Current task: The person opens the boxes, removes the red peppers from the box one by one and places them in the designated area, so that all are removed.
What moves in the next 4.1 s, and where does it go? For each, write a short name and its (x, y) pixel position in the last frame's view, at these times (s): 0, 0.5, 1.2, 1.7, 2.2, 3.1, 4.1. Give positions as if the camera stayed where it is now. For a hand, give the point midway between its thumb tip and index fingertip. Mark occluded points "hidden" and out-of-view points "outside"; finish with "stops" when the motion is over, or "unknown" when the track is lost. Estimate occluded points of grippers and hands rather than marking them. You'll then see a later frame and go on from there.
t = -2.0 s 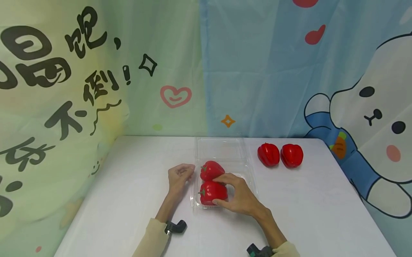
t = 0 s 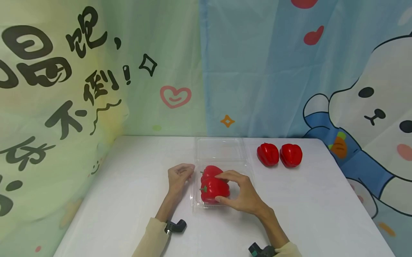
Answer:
glossy red bell pepper: (214, 191) (216, 190) (219, 189) (220, 187) (221, 186) (222, 185) (225, 183)
right hand: (220, 186) (221, 185) (224, 183) (225, 182) (226, 182) (227, 180) (230, 180)

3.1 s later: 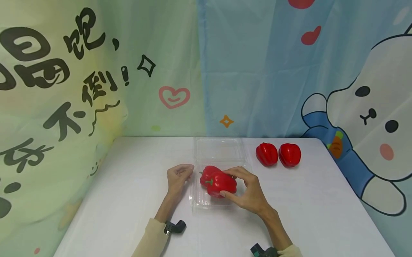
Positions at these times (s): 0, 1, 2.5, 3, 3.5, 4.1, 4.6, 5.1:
glossy red bell pepper: (221, 185) (225, 183) (230, 180) (237, 177) (241, 175) (243, 174) (246, 174) (249, 173)
right hand: (227, 180) (229, 180) (236, 176) (242, 174) (246, 172) (249, 171) (252, 170) (255, 169)

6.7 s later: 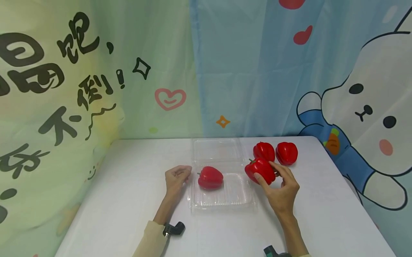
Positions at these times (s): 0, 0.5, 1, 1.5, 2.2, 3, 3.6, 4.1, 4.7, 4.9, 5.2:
glossy red bell pepper: (260, 171) (265, 172) (267, 174) (269, 174) (272, 176) stops
right hand: (267, 167) (271, 167) (274, 167) (276, 169) (279, 170) (281, 172) (281, 173) (278, 174) (277, 175) (278, 175) (280, 173)

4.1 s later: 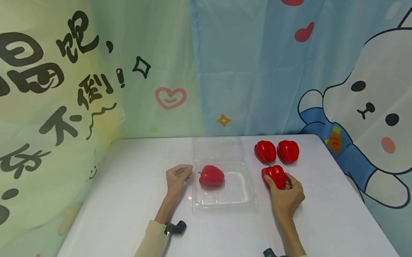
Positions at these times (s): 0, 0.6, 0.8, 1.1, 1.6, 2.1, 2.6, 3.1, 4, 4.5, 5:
right hand: (279, 173) (279, 174) (279, 174) (282, 172) (279, 168) (265, 167) (256, 168) (244, 169) (232, 172) (229, 173) (225, 173)

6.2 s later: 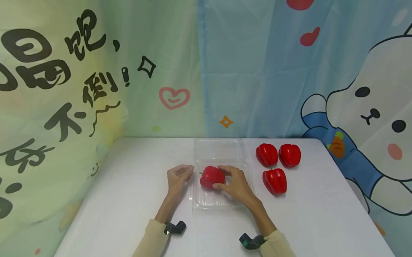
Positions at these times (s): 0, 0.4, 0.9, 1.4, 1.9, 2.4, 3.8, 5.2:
smooth red bell pepper: (212, 178) (212, 177) (215, 176) (216, 174) (217, 173) (219, 172) (225, 169) (230, 168)
right hand: (220, 175) (219, 174) (221, 174) (222, 172) (224, 171) (225, 170) (231, 168) (236, 166)

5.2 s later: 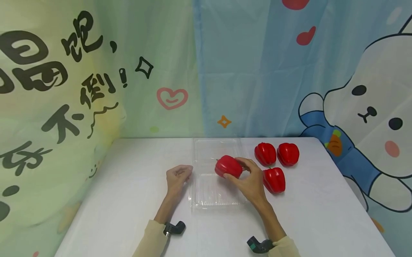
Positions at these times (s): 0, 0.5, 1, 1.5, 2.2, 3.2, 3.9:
smooth red bell pepper: (229, 168) (232, 167) (237, 166) (239, 166) (243, 166) (251, 165) (257, 164)
right hand: (235, 165) (237, 165) (243, 164) (246, 165) (250, 164) (258, 163) (264, 162)

